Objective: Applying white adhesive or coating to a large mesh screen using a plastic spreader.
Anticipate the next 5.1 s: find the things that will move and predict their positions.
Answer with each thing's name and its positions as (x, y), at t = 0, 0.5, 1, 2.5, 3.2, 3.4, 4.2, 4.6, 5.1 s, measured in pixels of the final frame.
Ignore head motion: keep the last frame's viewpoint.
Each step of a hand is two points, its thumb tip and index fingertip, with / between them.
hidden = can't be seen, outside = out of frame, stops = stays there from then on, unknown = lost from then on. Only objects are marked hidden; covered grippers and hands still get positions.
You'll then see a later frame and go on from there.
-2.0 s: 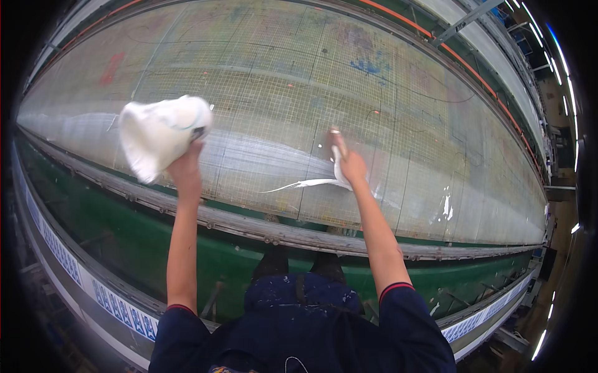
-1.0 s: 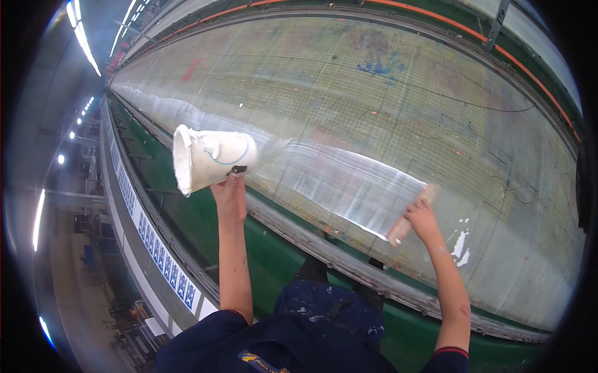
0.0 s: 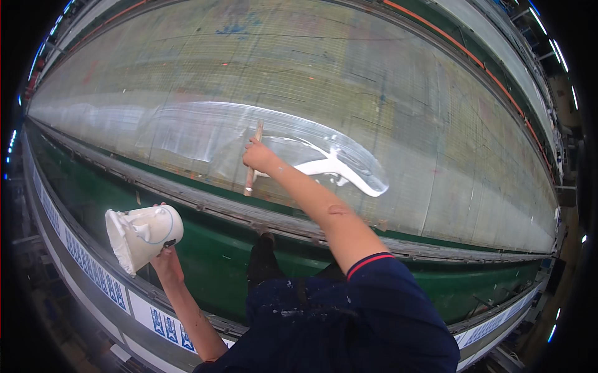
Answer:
white plastic adhesive bucket: (144, 236) (354, 258) (431, 278) (527, 275) (543, 264) (541, 266) (550, 259) (551, 263) (552, 273)
wooden squeegee with adhesive-coated orange blade: (254, 159) (453, 211) (438, 204) (507, 221) (535, 235) (532, 230) (543, 238) stops
left hand: (169, 250)/(143, 218) (379, 273)/(337, 239) (445, 286)/(418, 269) (528, 276)/(523, 273) (542, 264)/(541, 262) (541, 267)/(540, 266) (550, 259)/(549, 258) (551, 262)/(550, 262) (551, 271)/(550, 272)
right hand: (251, 160)/(252, 163) (454, 214)/(451, 210) (437, 204)/(435, 200) (507, 222)/(507, 223) (535, 235)/(535, 232) (532, 230)/(532, 228) (543, 238)/(543, 237) stops

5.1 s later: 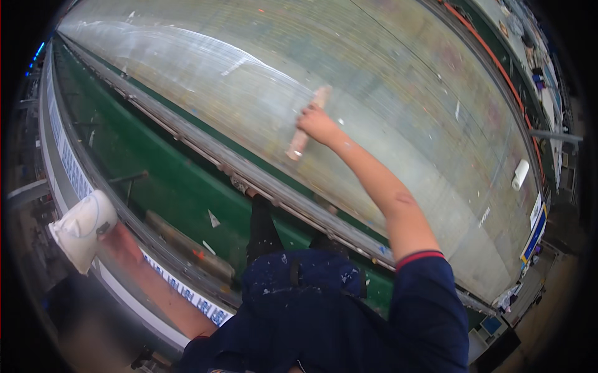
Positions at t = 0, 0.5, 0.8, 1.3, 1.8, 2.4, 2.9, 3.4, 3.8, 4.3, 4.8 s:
white plastic adhesive bucket: (83, 228) (287, 328) (362, 333) (413, 351) (488, 338) (464, 344) (505, 318) (506, 320) (495, 326) (501, 319) (511, 315)
wooden squeegee with adhesive-coated orange blade: (307, 124) (463, 251) (433, 213) (472, 252) (495, 286) (484, 279) (508, 283) (505, 290) (502, 294) (491, 300) (491, 300)
left hand: (101, 235)/(93, 216) (318, 335)/(275, 294) (376, 335)/(354, 316) (419, 346)/(407, 339) (488, 339)/(485, 328) (466, 343)/(461, 343) (502, 321)/(502, 315) (504, 323)/(504, 317) (495, 329)/(494, 322) (498, 323)/(499, 316) (509, 319)/(510, 311)
right hand: (307, 129)/(305, 128) (460, 248)/(464, 243) (427, 210)/(425, 207) (466, 253)/(464, 252) (494, 283)/(494, 282) (481, 279)/(479, 279) (505, 282)/(505, 280) (503, 288)/(504, 285) (501, 293)/(501, 291) (488, 305)/(485, 305) (492, 304)/(495, 306)

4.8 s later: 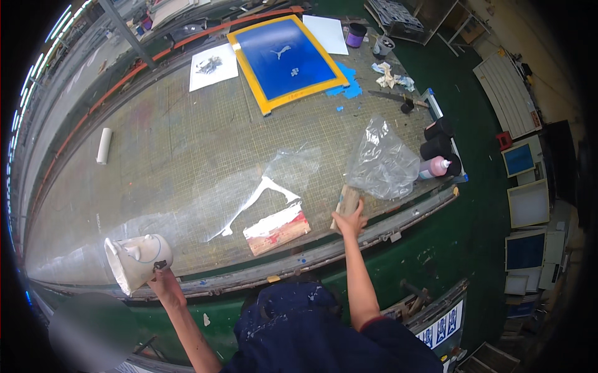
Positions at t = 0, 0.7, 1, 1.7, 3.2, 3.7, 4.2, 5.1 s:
white plastic adhesive bucket: (138, 261) (148, 233) (148, 230) (140, 263) (140, 320) (137, 314) (146, 268) (131, 305)
wooden squeegee with adhesive-coated orange blade: (277, 231) (277, 231) (277, 231) (281, 230) (155, 208) (171, 221) (335, 175) (184, 237)
short wooden squeegee: (346, 206) (383, 126) (383, 126) hidden hidden hidden hidden hidden
clear plastic bag: (382, 161) (384, 148) (424, 126) (378, 126) stops
left hand: (158, 270)/(142, 255) (168, 245)/(150, 231) (168, 242)/(149, 228) (160, 274)/(144, 259) (150, 319)/(144, 316) (149, 313)/(138, 313) (163, 273)/(147, 266) (145, 307)/(133, 302)
right hand: (336, 216)/(365, 204) (405, 143)/(402, 145) (445, 102)/(440, 109) (281, 232)/(288, 239) (157, 212)/(159, 208) (170, 221)/(171, 223) (341, 173)/(333, 169) (185, 241)/(183, 237)

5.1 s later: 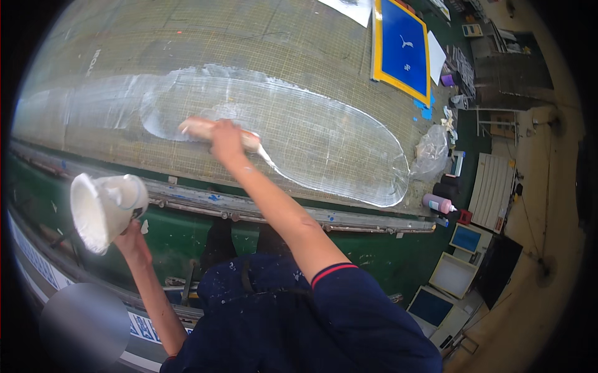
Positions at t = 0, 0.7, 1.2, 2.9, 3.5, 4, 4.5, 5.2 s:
white plastic adhesive bucket: (108, 209) (139, 165) (72, 227) hidden hidden hidden hidden hidden
wooden squeegee with adhesive-coated orange blade: (220, 134) (370, 175) (297, 155) (39, 118) hidden hidden hidden hidden
left hand: (133, 218)/(109, 204) (172, 187)/(138, 162) (83, 228)/(69, 217) unknown
right hand: (218, 140)/(218, 133) (374, 184)/(377, 177) (297, 147)/(306, 158) (37, 115)/(40, 117) unknown

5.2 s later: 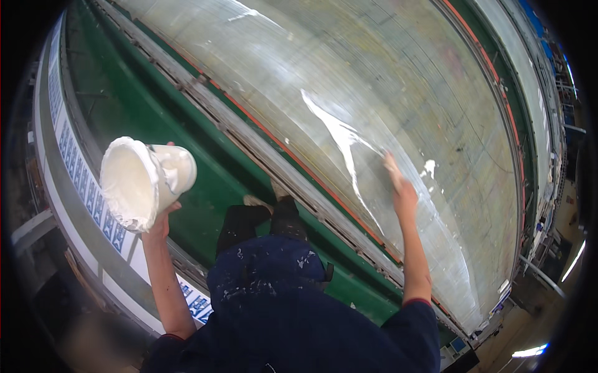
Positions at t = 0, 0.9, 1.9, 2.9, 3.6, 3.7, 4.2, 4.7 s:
white plastic adhesive bucket: (147, 182) (53, 63) hidden hidden hidden hidden hidden hidden
wooden squeegee with adhesive-coated orange blade: (395, 177) (206, 22) (160, 7) hidden outside outside hidden hidden
left hand: (177, 205)/(154, 172) (56, 60)/(60, 58) unknown
right hand: (398, 190)/(401, 183) (204, 20)/(208, 25) (162, 2)/(166, 5) unknown

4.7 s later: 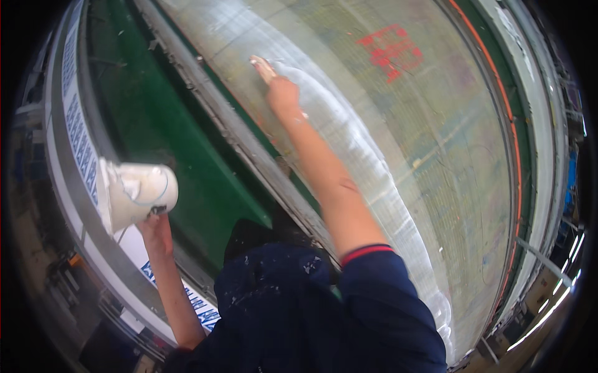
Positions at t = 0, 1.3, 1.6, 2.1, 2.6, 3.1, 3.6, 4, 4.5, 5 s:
white plastic adhesive bucket: (136, 193) (74, 34) (76, 15) hidden hidden hidden hidden hidden hidden hidden
wooden squeegee with adhesive-coated orange blade: (271, 80) outside outside outside outside outside outside outside outside hidden
left hand: (151, 216)/(136, 185) (75, 32)/(77, 35) (78, 12)/(77, 18) unknown
right hand: (277, 85)/(279, 84) outside outside outside outside outside outside outside outside unknown

